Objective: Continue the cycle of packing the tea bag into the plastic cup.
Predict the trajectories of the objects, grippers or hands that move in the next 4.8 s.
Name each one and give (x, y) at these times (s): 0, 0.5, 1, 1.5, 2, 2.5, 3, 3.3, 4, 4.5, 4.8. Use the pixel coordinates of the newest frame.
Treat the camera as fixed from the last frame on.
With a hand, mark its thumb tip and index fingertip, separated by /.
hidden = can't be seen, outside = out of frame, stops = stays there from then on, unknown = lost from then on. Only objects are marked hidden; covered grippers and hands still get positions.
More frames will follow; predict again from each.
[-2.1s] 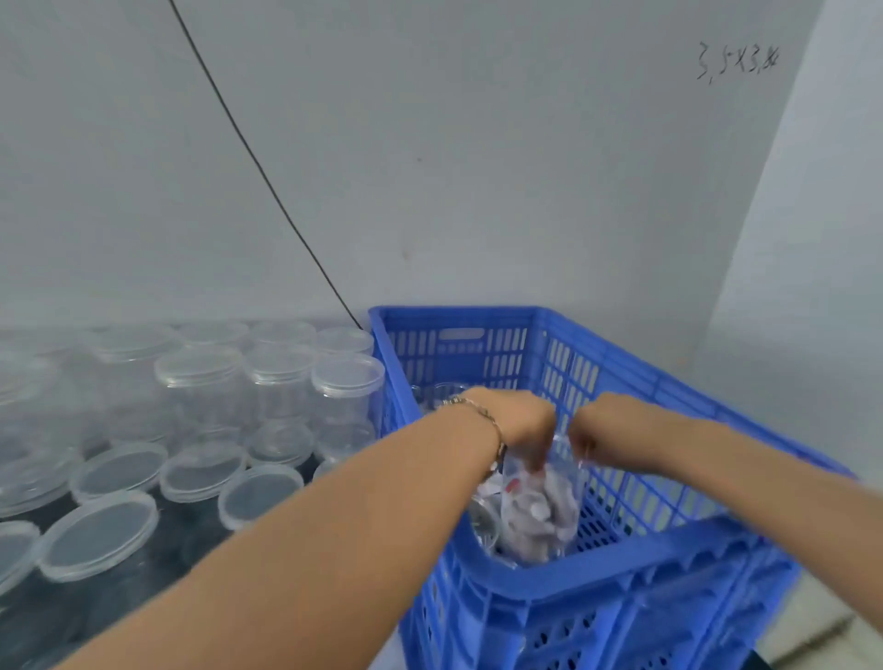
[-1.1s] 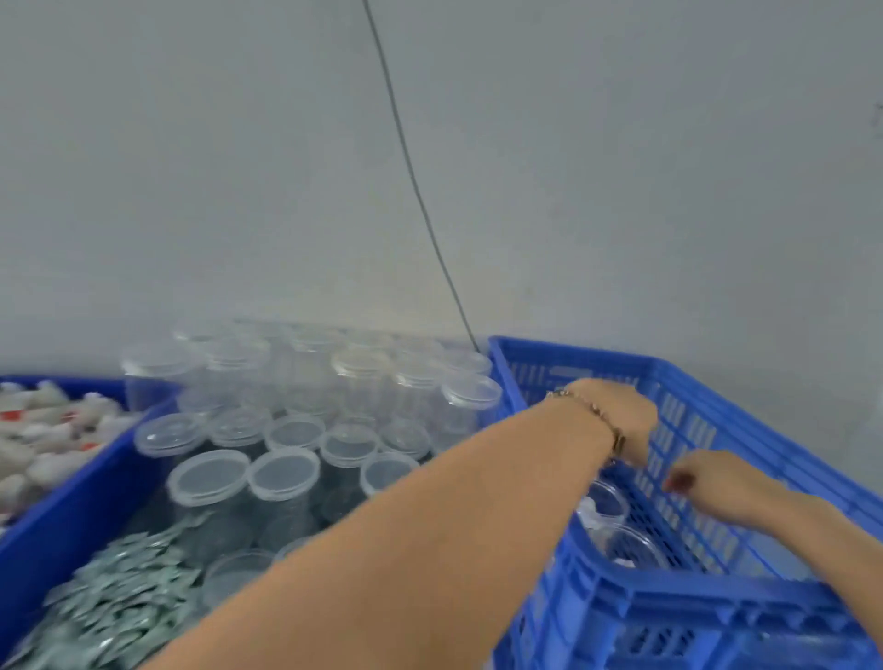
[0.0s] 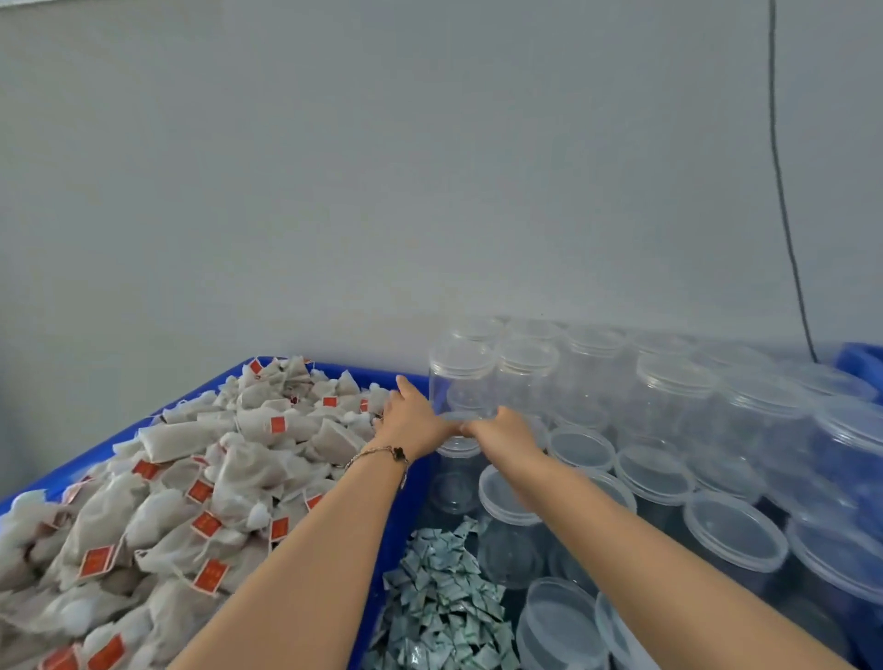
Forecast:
clear plastic cup: (462, 387) (462, 394) (481, 524) outside outside outside outside outside outside outside outside
clear plastic lid: (462, 359) (463, 361) (491, 480) outside outside outside outside outside outside hidden hidden
left hand: (471, 424)/(399, 380) (476, 406)/(440, 380) (524, 545)/(448, 472) outside outside outside outside outside outside outside/(332, 667) outside
right hand: (459, 430)/(478, 421) (460, 443)/(460, 408) (490, 472)/(527, 463) outside outside outside outside outside (512, 653)/(532, 568) (309, 577)/(308, 530) (303, 586)/(303, 544)

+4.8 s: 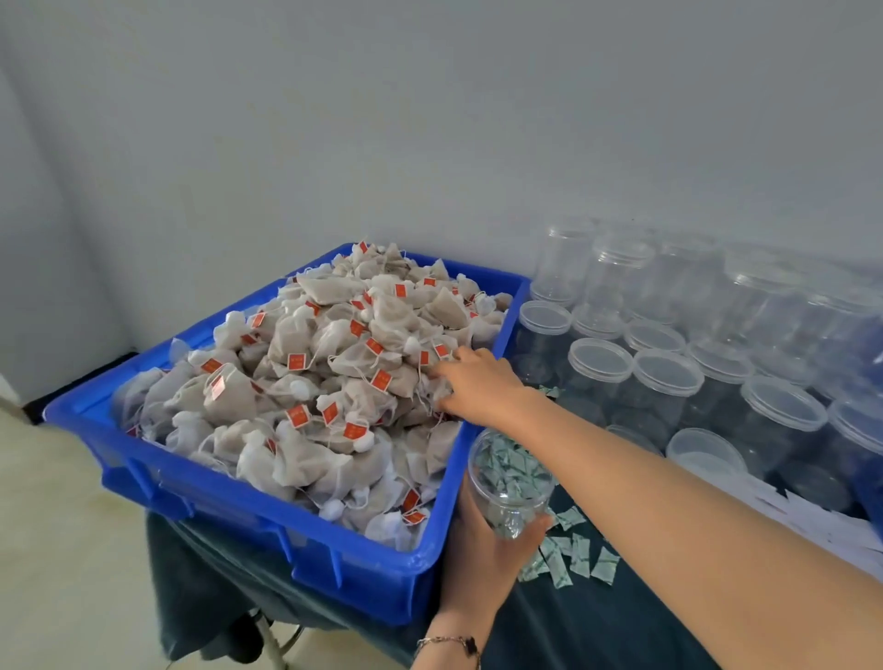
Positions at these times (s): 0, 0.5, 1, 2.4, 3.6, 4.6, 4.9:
tea bag with red tag: hidden (456, 370) (501, 340) (502, 503) hidden hidden hidden
tea bag with red tag: hidden hidden hidden (450, 384) (515, 452) hidden hidden
tea bag with red tag: hidden hidden hidden hidden hidden (507, 414) (496, 481)
right hand: (446, 396)/(438, 372) (471, 372)/(456, 366) (520, 320)/(508, 314) (451, 360)/(448, 367) (512, 392)/(522, 405) (507, 380)/(504, 373) (513, 467)/(497, 485)

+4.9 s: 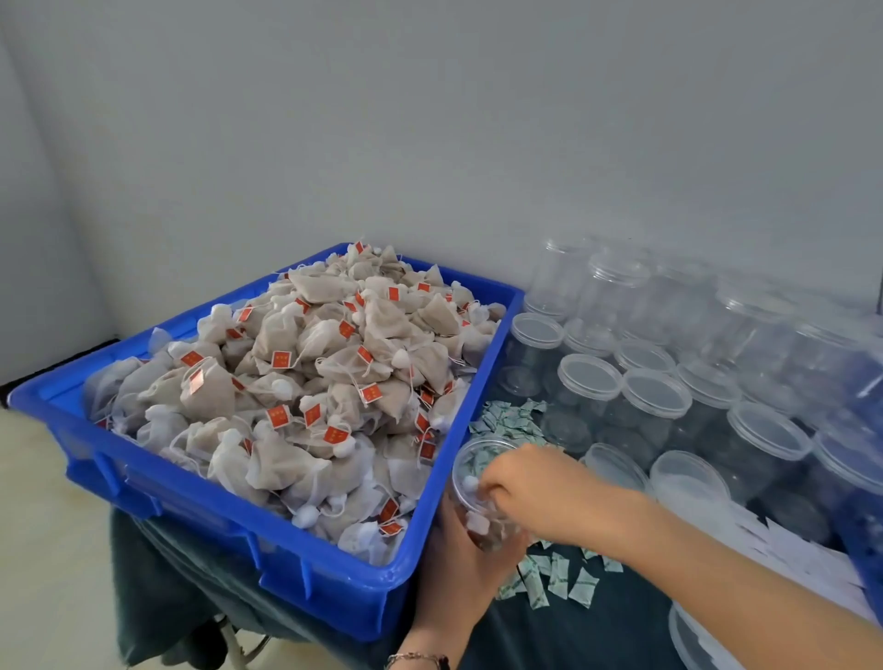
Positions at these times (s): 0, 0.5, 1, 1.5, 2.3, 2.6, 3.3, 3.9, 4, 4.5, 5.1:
clear plastic cup: (484, 492) (490, 491) (489, 491) (485, 489) (644, 581) (642, 584) (647, 585) (650, 586) (648, 584) (640, 589) (634, 579)
tea bag with red tag: (479, 495) (490, 491) (488, 489) (483, 488) (642, 581) (641, 582) (645, 584) (646, 585) (645, 583) hidden hidden
small green sachet: hidden (571, 551) (558, 483) (484, 485) hidden hidden hidden hidden hidden hidden hidden
white paper label with red print: hidden hidden hidden hidden (823, 641) (829, 659) (778, 549) (783, 553) (739, 553) (647, 575) (625, 575)
left hand: (533, 529)/(451, 458) (538, 535)/(449, 461) (537, 538)/(453, 465) (530, 537)/(457, 468) (711, 665)/(605, 541) (708, 662)/(599, 542) outside/(602, 541) outside/(601, 538) outside/(596, 539) outside/(601, 540) (680, 664)/(597, 547)
right hand: (497, 481)/(479, 499) (559, 549)/(555, 529) (550, 478)/(568, 482) (594, 495)/(584, 480) (804, 657)/(810, 603) (832, 666)/(824, 642) (795, 550)/(782, 536) (789, 557)/(777, 558) (727, 540)/(730, 551) (661, 554)/(642, 535) (686, 559)/(660, 543)

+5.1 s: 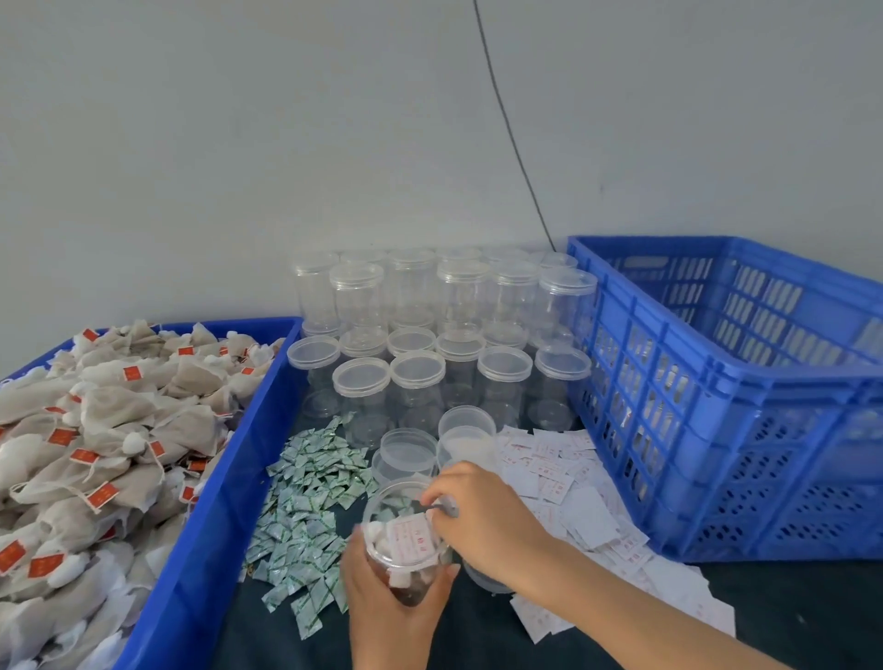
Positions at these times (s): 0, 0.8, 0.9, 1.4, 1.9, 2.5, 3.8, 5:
clear plastic cup: (406, 539) (720, 205) (786, 193) (834, 349) hidden hidden hidden hidden
clear plastic cup: (464, 297) (464, 297) (464, 297) (464, 297) (464, 297) (464, 297) (450, 278) (361, 545)
clear plastic lid: (464, 269) (464, 269) (464, 269) (464, 269) (464, 269) (464, 269) (448, 256) (356, 516)
white paper label with red print: (410, 537) (716, 212) (787, 180) hidden hidden hidden hidden hidden
left hand: (461, 586)/(386, 526) (770, 260)/(681, 160) (854, 213)/(771, 138) (823, 367)/(777, 350) (767, 383)/(732, 386) (696, 290)/(699, 296) (478, 285)/(414, 257) (433, 557)/(369, 495)
right hand: (427, 502)/(411, 499) (790, 182)/(775, 196) outside/(869, 162) (874, 331)/(881, 347) (824, 417)/(856, 426) (745, 293)/(727, 296) (466, 308)/(462, 291) (330, 557)/(389, 508)

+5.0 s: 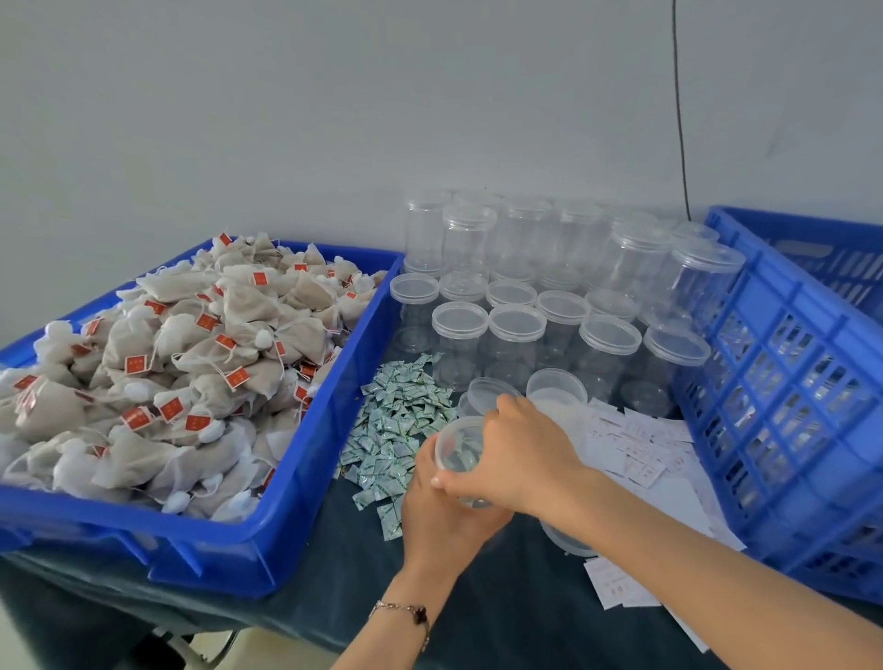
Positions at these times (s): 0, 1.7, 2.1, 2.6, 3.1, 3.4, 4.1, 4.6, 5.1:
clear plastic cup: (469, 472) (478, 480) (386, 429) (368, 448) (372, 452) (373, 444) (370, 443) (371, 446) (368, 459)
clear plastic lid: (469, 445) (562, 413) hidden hidden hidden hidden hidden hidden hidden
tea bag with red tag: hidden hidden hidden (281, 349) (269, 362) (339, 388) (351, 460) hidden hidden
tea bag with red tag: hidden hidden hidden hidden hidden hidden (262, 344) (372, 444) hidden
left hand: (521, 502)/(467, 431) (523, 503)/(453, 437) (434, 447)/(350, 403) (412, 457)/(338, 407) (407, 459)/(343, 414) (410, 466)/(338, 417) (406, 465)/(325, 413) (402, 466)/(330, 413) (398, 479)/(341, 426)
right hand: (427, 476)/(482, 447) (563, 410)/(599, 405) (480, 423)/(490, 386) (262, 371)/(251, 345) (285, 370)/(283, 366) (347, 395)/(349, 386) (270, 328)/(268, 327) (316, 391)/(306, 378) (204, 363)/(168, 339)

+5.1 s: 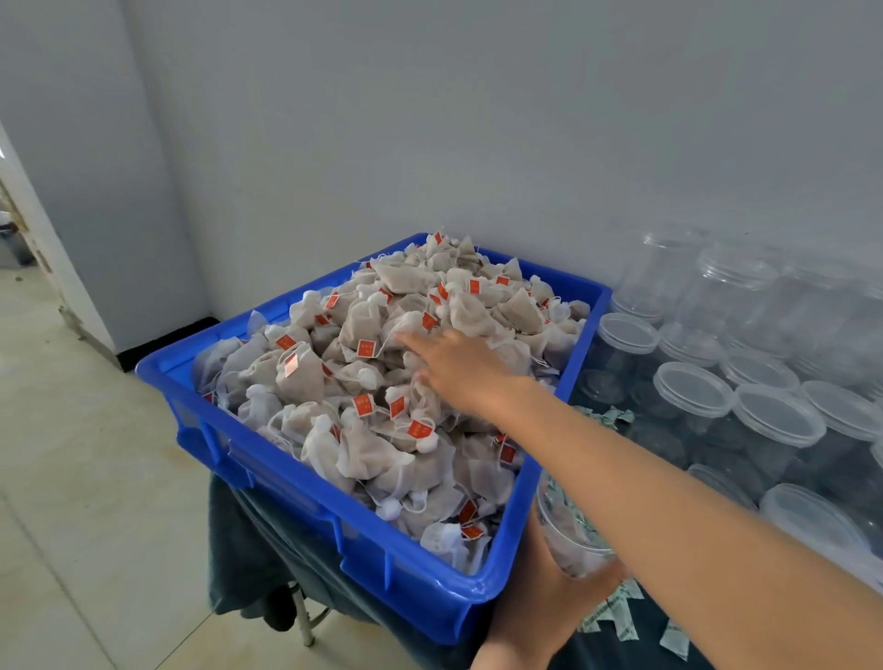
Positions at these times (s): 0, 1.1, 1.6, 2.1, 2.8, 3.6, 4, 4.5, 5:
clear plastic cup: (577, 529) (583, 515) (584, 511) (584, 510) (572, 526) (578, 510) (575, 510) (567, 511) (582, 509)
tea bag with red tag: (430, 362) (565, 502) (566, 501) hidden hidden hidden hidden hidden hidden
tea bag with red tag: hidden (520, 420) (602, 411) (567, 511) (565, 519) (568, 515) (564, 512) hidden hidden
tea bag with red tag: hidden hidden hidden hidden (507, 371) (655, 430) (581, 429) (588, 515) (591, 504)
left hand: (622, 575)/(546, 475) (627, 560)/(532, 457) (635, 561)/(538, 458) (623, 557)/(542, 466) (635, 565)/(544, 462) (635, 565)/(547, 468) (630, 564)/(551, 470) (621, 557)/(558, 469) (634, 567)/(558, 461)
right hand: (425, 364)/(399, 331) (510, 422)/(518, 417) (597, 364)/(599, 368) (512, 385)/(500, 380) (513, 379)/(502, 392) (680, 311)/(667, 341) (642, 364)/(635, 393) (572, 476)/(622, 524) (666, 452)/(649, 447)

